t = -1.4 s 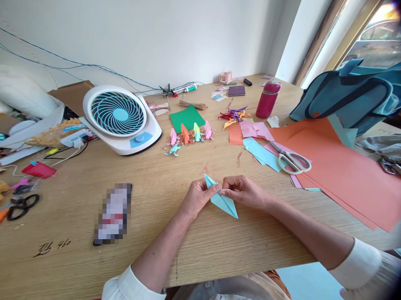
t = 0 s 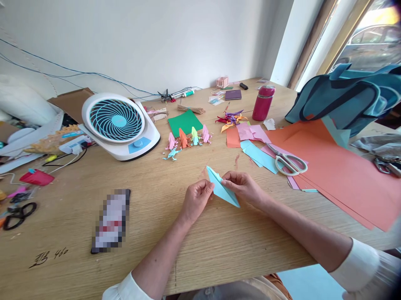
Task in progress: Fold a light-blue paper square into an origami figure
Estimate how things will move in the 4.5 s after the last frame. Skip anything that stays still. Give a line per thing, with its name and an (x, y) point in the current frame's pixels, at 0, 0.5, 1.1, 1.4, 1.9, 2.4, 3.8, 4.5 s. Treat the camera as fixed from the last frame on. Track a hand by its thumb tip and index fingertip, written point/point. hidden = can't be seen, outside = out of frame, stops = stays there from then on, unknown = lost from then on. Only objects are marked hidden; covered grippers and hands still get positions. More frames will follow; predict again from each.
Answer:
light-blue folded origami paper: (222, 188) (226, 191) (229, 198) (227, 200) (224, 198) (226, 197) (228, 201) (226, 202)
left hand: (215, 183)/(212, 195) (211, 194)/(216, 188) (222, 195)/(221, 194) (221, 197)/(220, 197) (220, 195)/(218, 196) (221, 196)/(221, 197) (224, 209)/(225, 211) (218, 215)/(225, 212)
right hand: (221, 181)/(223, 186) (225, 186)/(228, 190) (224, 192)/(227, 196) (225, 193)/(225, 197) (227, 189)/(224, 188) (234, 205)/(226, 203) (233, 211)/(231, 213) (234, 212)/(236, 219)

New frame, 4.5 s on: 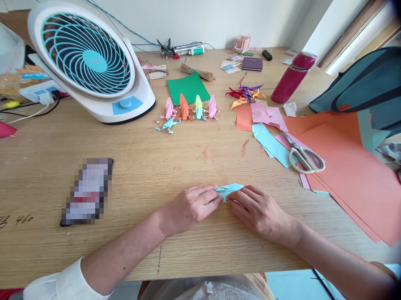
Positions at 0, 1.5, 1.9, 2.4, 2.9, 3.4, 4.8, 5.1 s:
light-blue folded origami paper: (226, 192) (223, 192) (223, 192) (221, 192) (218, 192) stops
left hand: (215, 204)/(223, 202) (217, 197)/(216, 203) (215, 196)/(216, 203) (212, 195)/(211, 199) (209, 194)/(208, 199) (206, 193)/(203, 200) (207, 193)/(207, 199) (210, 193)/(209, 199)
right hand: (234, 205)/(234, 211) (231, 203)/(229, 204) (233, 202)/(230, 207) (231, 199)/(229, 205) (230, 196)/(229, 202) (231, 195)/(230, 200) stops

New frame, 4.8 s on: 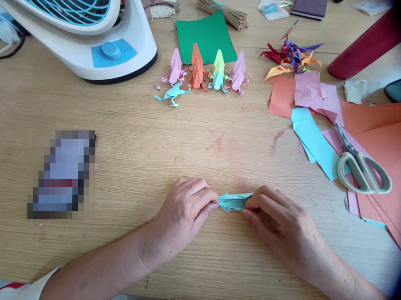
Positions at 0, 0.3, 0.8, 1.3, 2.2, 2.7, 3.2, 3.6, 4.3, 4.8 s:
light-blue folded origami paper: (231, 202) (232, 202) (230, 202) (230, 201) (230, 202) (239, 200) (233, 200) (232, 201) stops
left hand: (217, 201)/(216, 208) (221, 202)/(219, 209) (215, 200)/(215, 208) (213, 198)/(214, 207) (213, 200)/(221, 203) (222, 224)/(238, 212) (215, 223)/(229, 207) (212, 222)/(229, 205) (197, 223)/(218, 204) (197, 220)/(217, 202)

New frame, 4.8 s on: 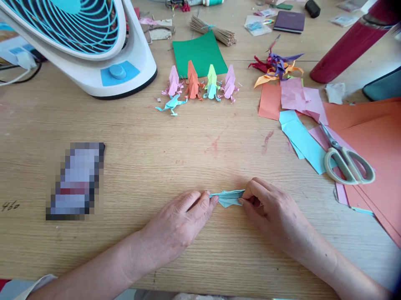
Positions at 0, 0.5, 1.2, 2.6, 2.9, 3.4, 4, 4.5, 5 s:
light-blue folded origami paper: (227, 197) (227, 197) (230, 198) (229, 197) (229, 197) (241, 197) (245, 195) stops
left hand: (198, 217)/(216, 199) (197, 215)/(219, 198) (203, 215)/(227, 202) (200, 212)/(223, 203) (209, 211)/(225, 203) (237, 205)/(241, 197) (231, 209)/(243, 195) (230, 215)/(245, 200) (230, 219)/(243, 200)
right hand: (248, 199)/(249, 206) (247, 200)/(249, 206) (247, 199)/(249, 206) (247, 200)/(249, 205) (247, 199)/(249, 206) (248, 199)/(251, 208) (256, 208)/(246, 210) (256, 203)/(249, 211) (254, 203)/(254, 208)

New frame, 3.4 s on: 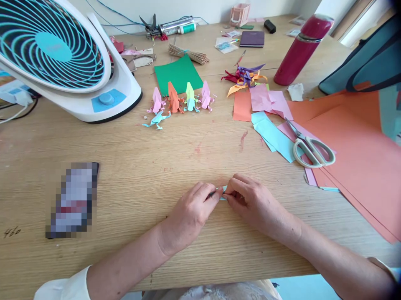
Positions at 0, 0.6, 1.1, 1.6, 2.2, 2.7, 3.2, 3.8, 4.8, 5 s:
light-blue folded origami paper: (223, 193) (226, 190) (227, 188) (228, 192) (227, 191) (228, 191) (229, 191) (229, 192) (228, 197) (228, 212)
left hand: (219, 200)/(224, 193) (214, 204)/(225, 191) (214, 210)/(227, 195) (216, 214)/(226, 195) (219, 215)/(224, 196) (214, 214)/(225, 195) (220, 215)/(225, 195) (221, 219)/(226, 196) (214, 218)/(224, 204) (211, 227)/(223, 219)
right hand: (230, 194)/(232, 201) (236, 200)/(229, 204) (236, 196)/(232, 204) (237, 197)/(236, 201) (232, 194)/(235, 200) (239, 212)/(229, 201) (239, 216)/(229, 200) (246, 217)/(237, 199) (247, 216)/(241, 198) (246, 228)/(242, 220)

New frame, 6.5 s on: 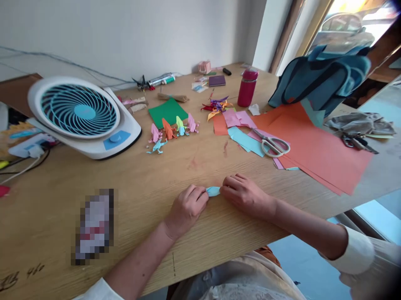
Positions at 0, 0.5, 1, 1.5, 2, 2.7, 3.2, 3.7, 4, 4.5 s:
right hand: (224, 192)/(227, 197) (220, 195)/(215, 196) (218, 197)/(219, 201) (221, 194)/(223, 200) (224, 193)/(227, 198) (225, 193)/(229, 197) (223, 193)/(230, 196) (232, 191)/(233, 195) (227, 194)/(230, 197) (226, 194)/(231, 196)

